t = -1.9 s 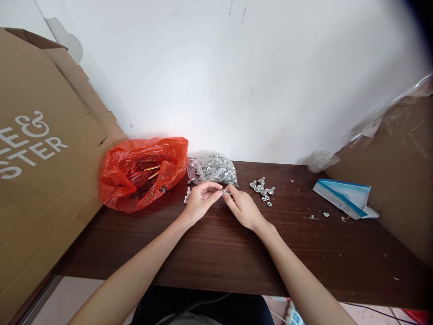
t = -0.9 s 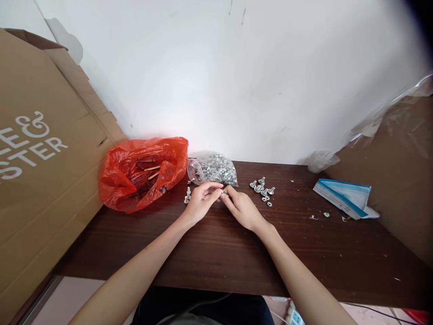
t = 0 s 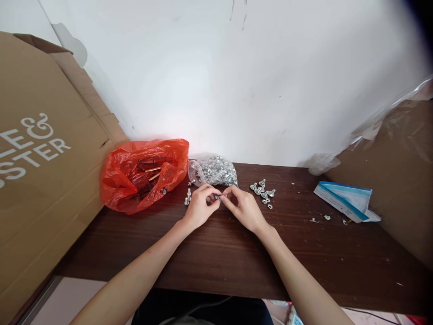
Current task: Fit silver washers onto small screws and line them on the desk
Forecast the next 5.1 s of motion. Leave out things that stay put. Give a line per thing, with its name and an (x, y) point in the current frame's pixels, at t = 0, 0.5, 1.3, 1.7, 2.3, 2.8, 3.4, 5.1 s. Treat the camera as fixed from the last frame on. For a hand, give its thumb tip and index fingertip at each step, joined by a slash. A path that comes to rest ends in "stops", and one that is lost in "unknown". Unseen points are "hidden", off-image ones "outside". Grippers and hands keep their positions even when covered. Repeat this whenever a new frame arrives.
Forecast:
small silver screw with washer: (220, 196) (242, 189) (246, 188) hidden hidden hidden hidden hidden
small silver screw: (187, 201) (187, 201) (187, 201) (185, 200) (209, 200) (218, 192) (217, 189) (204, 190)
flat silver washer: hidden (233, 199) (233, 199) (229, 199) (225, 194) (220, 191) (217, 188) (203, 190)
left hand: (220, 199)/(223, 195) (220, 205)/(227, 203) (217, 197)/(227, 197) (187, 201)/(185, 191) (212, 202)/(211, 202) (222, 194)/(222, 203) (221, 190)/(221, 195) (240, 224)/(254, 219)
right hand: (222, 197)/(223, 197) (245, 185)/(247, 188) (251, 183)/(249, 181) (227, 200)/(227, 199) (225, 193)/(225, 192) (221, 190)/(219, 189) (222, 188)/(218, 185) (220, 192)/(221, 188)

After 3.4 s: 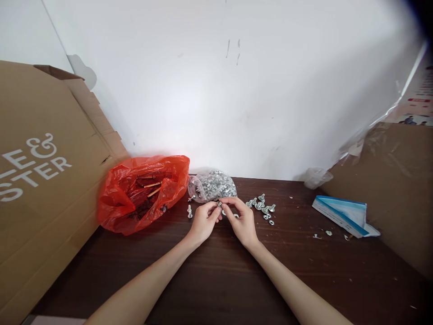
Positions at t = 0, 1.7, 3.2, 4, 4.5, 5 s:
small silver screw: (220, 206) (206, 207) (219, 202) (217, 204) (219, 203) (222, 205)
flat silver washer: (220, 205) (206, 207) (219, 202) (218, 205) (220, 204) (223, 206)
left hand: (223, 207)/(224, 211) (247, 244)/(261, 239) (219, 206)/(214, 195) (222, 206)/(219, 205) (224, 205)/(222, 205) (225, 207)/(225, 208)
right hand: (224, 205)/(220, 202) (223, 209)/(224, 204) (223, 198)/(222, 198) (240, 193)/(235, 189) (268, 198)/(265, 196) (268, 215)/(266, 215)

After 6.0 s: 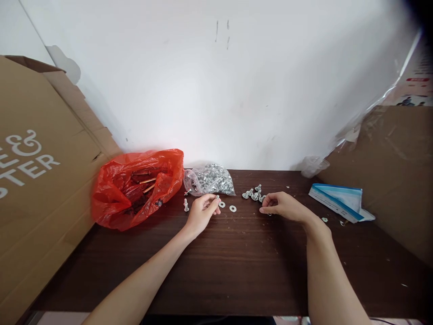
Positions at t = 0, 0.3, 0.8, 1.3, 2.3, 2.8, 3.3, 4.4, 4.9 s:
small silver washer: (261, 207) (245, 205) (220, 195) (218, 196) (218, 197) (218, 200) (223, 203) hidden hidden
right hand: (259, 210)/(264, 210) (245, 206)/(245, 206) (221, 197)/(221, 193) (220, 198)/(220, 195) (220, 198)/(217, 193) (220, 198)/(219, 201) (227, 192)/(232, 208) (220, 200)/(226, 212) (220, 201)/(223, 207)

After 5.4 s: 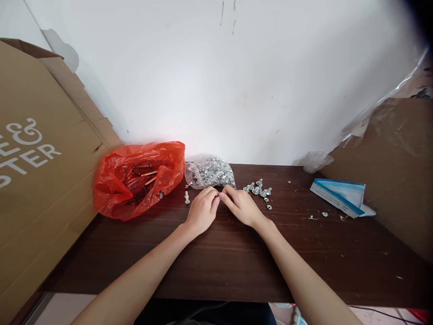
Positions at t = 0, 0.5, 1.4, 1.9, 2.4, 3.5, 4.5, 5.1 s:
left hand: (218, 197)/(222, 201) (220, 198)/(222, 198) (218, 197)/(220, 196) (218, 195)/(220, 195) (219, 199)/(222, 197) (224, 196)/(225, 192) (224, 197)/(225, 195) (225, 198)/(227, 199)
right hand: (220, 194)/(225, 201) (221, 191)/(227, 206) (221, 192)/(223, 201) (223, 191)/(223, 199) (222, 191)/(228, 202) (227, 195)/(223, 190) (224, 193)/(219, 189) (222, 193)/(227, 194)

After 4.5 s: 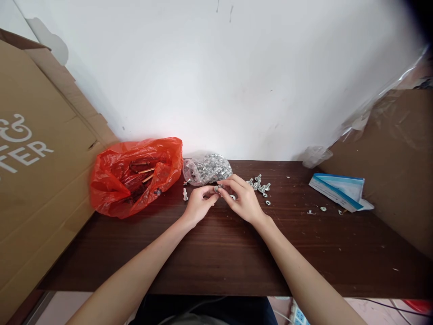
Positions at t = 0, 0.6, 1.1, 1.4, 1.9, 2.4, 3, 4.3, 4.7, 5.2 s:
small silver screw: (218, 188) (219, 190) (222, 194) (224, 193) (225, 193) (221, 191) stops
left hand: (222, 194)/(223, 191) (223, 195)/(224, 196) (225, 198)/(224, 195) (225, 193)/(224, 192) (225, 191)/(225, 194) (220, 190)/(219, 187) stops
right hand: (222, 189)/(217, 185) (220, 189)/(224, 191) (225, 185)/(234, 198) (224, 184)/(234, 199) (225, 183)/(235, 197) (224, 188)/(224, 185) (222, 189)/(224, 192) (220, 192)/(220, 191) stops

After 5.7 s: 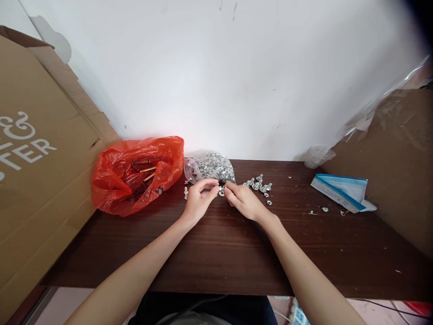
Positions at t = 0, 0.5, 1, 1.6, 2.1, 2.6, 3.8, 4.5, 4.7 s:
right hand: (224, 189)/(230, 199) (224, 189)/(230, 197) (223, 189)/(229, 198) (222, 190)/(228, 199) (222, 190)/(227, 199) (223, 190)/(228, 199) (222, 190)/(224, 196) (222, 190)/(226, 199) (222, 191)/(222, 193)

